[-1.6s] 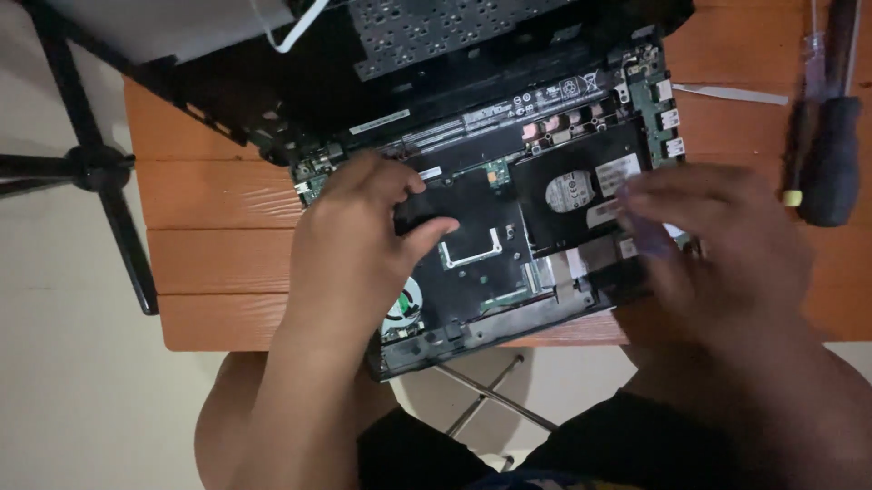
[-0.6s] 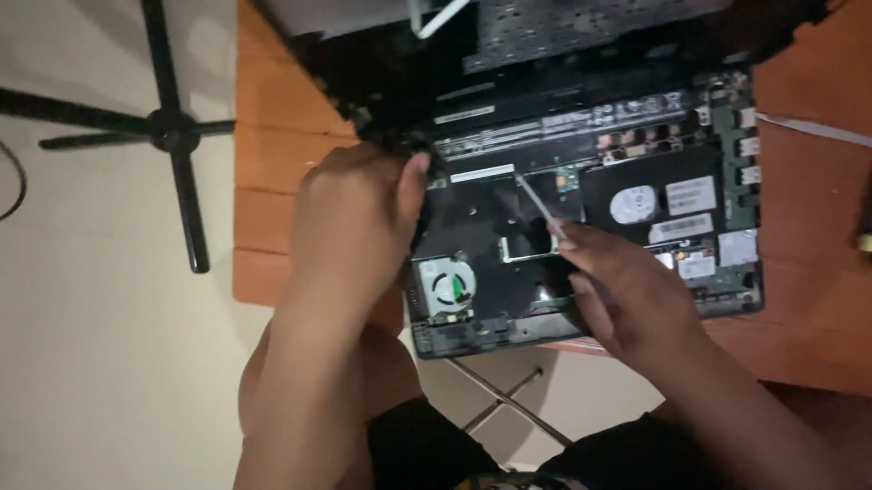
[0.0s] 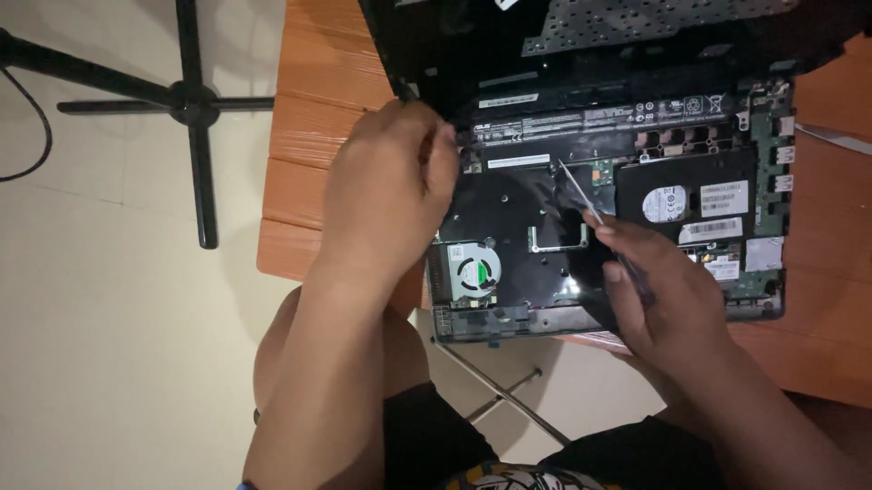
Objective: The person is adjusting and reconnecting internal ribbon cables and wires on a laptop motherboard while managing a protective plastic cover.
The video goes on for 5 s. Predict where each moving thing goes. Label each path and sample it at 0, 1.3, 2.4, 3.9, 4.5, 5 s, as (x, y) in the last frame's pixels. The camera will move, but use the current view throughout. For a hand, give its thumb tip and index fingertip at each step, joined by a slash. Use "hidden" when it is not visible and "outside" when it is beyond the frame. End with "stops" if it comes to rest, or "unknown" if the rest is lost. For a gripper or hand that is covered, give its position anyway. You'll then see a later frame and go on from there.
small screwdriver with translucent purple handle: (606, 231) (587, 244) (627, 232) (611, 235) (576, 244) (570, 244)
black plastic protective sheet: (525, 238) (545, 235) (542, 240) (537, 243) stops
left hand: (446, 141)/(443, 142) (534, 206)/(537, 179) (547, 206)/(546, 173) (524, 206)/(529, 189) (526, 196)/(525, 185) (523, 192)/(525, 183)
right hand: (612, 267)/(609, 232) (588, 276)/(585, 250) (638, 264)/(638, 238) (619, 267)/(608, 234) (586, 273)/(579, 244) (572, 273)/(571, 243)

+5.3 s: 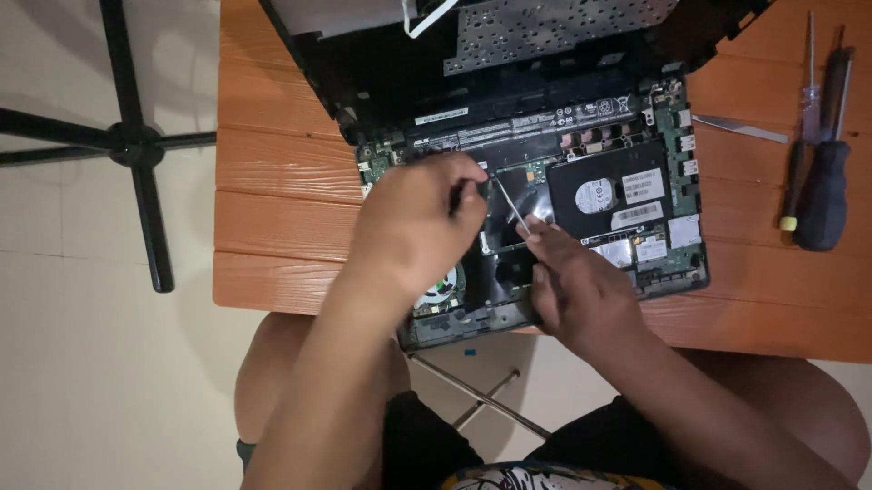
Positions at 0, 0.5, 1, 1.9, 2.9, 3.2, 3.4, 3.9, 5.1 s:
small screwdriver with translucent purple handle: (527, 233) (546, 226) (548, 224) (540, 227) (514, 238) (550, 227) (554, 226) (542, 237) (538, 227)
black plastic protective sheet: (490, 242) (521, 221) (489, 238) (516, 220) (475, 224) (489, 218) (506, 212) (505, 214) (490, 233)
left hand: (466, 191)/(479, 188) (452, 214)/(483, 147) (456, 199)/(493, 180) (479, 184)/(475, 184) (488, 202)/(489, 179) (470, 196)/(483, 184) (462, 192)/(482, 182) (477, 186)/(481, 184) (452, 188)/(465, 163)
right hand: (539, 264)/(532, 234) (558, 254)/(549, 226) (557, 255)/(545, 226) (557, 253)/(541, 228) (517, 276)/(498, 246) (540, 263)/(527, 235) (546, 260)/(533, 232) (535, 268)/(517, 245) (519, 273)/(514, 226)

